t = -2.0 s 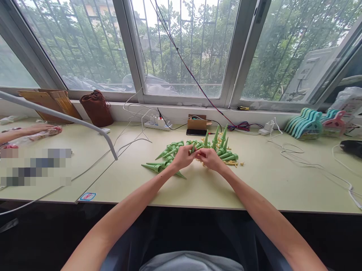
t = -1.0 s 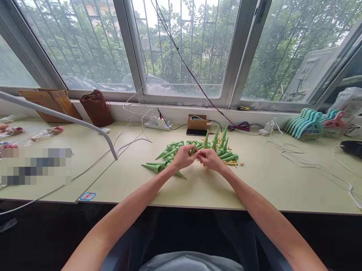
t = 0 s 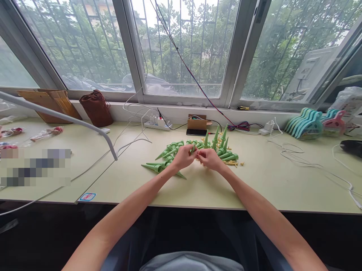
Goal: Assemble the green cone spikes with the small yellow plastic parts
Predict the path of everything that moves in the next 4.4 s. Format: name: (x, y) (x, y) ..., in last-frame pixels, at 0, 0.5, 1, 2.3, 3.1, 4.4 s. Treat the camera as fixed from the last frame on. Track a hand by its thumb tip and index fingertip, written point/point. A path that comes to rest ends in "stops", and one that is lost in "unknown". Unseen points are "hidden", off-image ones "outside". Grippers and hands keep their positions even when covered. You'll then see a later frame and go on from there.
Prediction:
left hand: (197, 151)/(196, 155) (199, 149)/(199, 152) (200, 148)/(198, 156) (197, 154)/(197, 151) (208, 169)/(211, 163) (207, 165)/(212, 165)
right hand: (196, 155)/(200, 161) (195, 154)/(196, 156) (196, 153)/(196, 156) (209, 139)/(212, 143) (211, 138)/(214, 147) (211, 139)/(214, 147)

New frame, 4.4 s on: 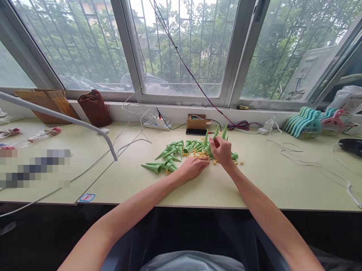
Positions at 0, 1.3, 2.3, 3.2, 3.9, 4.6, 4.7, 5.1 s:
left hand: (207, 165)/(212, 164) (199, 160)/(201, 162) (200, 159)/(199, 161) (196, 159)/(196, 162) (195, 159)/(194, 161) (195, 159)/(195, 158) (195, 159)/(195, 158) (197, 160)/(203, 155)
right hand: (211, 138)/(214, 146) (204, 147)/(209, 152) (203, 148)/(208, 152) (202, 149)/(209, 153) (202, 147)/(209, 152) (202, 145)/(209, 151) (202, 148)/(209, 153) (205, 149)/(210, 154)

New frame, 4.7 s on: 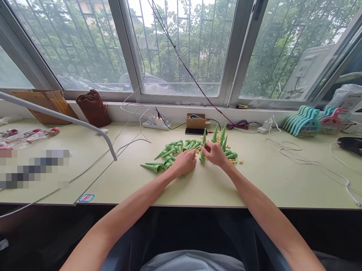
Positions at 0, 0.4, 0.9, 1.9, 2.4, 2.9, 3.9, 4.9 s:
green plastic cone spike: (203, 155) (205, 157) (205, 156) (209, 151) (203, 155) stops
left hand: (194, 158)/(194, 158) (196, 160)/(203, 155) (197, 161)/(205, 158) (198, 160)/(204, 159) (194, 160)/(195, 164) (193, 159)/(197, 160) (195, 154)/(198, 155) (196, 155)/(199, 155)
right hand: (201, 148)/(208, 152) (204, 149)/(209, 153) (206, 146)/(211, 150) (210, 139)/(212, 143) (203, 145)/(207, 152) (201, 147)/(205, 151) (213, 156)/(211, 157) (212, 162)/(208, 161)

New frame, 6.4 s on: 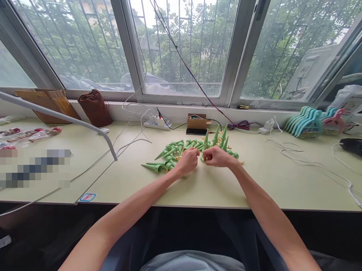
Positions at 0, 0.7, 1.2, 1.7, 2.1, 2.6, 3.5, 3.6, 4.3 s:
green plastic cone spike: (203, 157) (203, 162) (203, 162) (202, 155) (202, 151) (196, 141) (197, 142) stops
left hand: (195, 155)/(200, 157) (196, 156)/(200, 159) (197, 158)/(200, 162) (198, 149)/(199, 151) (204, 155)/(199, 157) (198, 147)/(194, 152) (200, 149)/(195, 154) stops
right hand: (209, 162)/(207, 163) (201, 151)/(204, 154) (200, 153)/(206, 156) (206, 142)/(211, 148) (205, 142)/(209, 148) (204, 143)/(205, 143) (224, 120)/(225, 128) (220, 122)/(222, 130) (215, 130)/(221, 136)

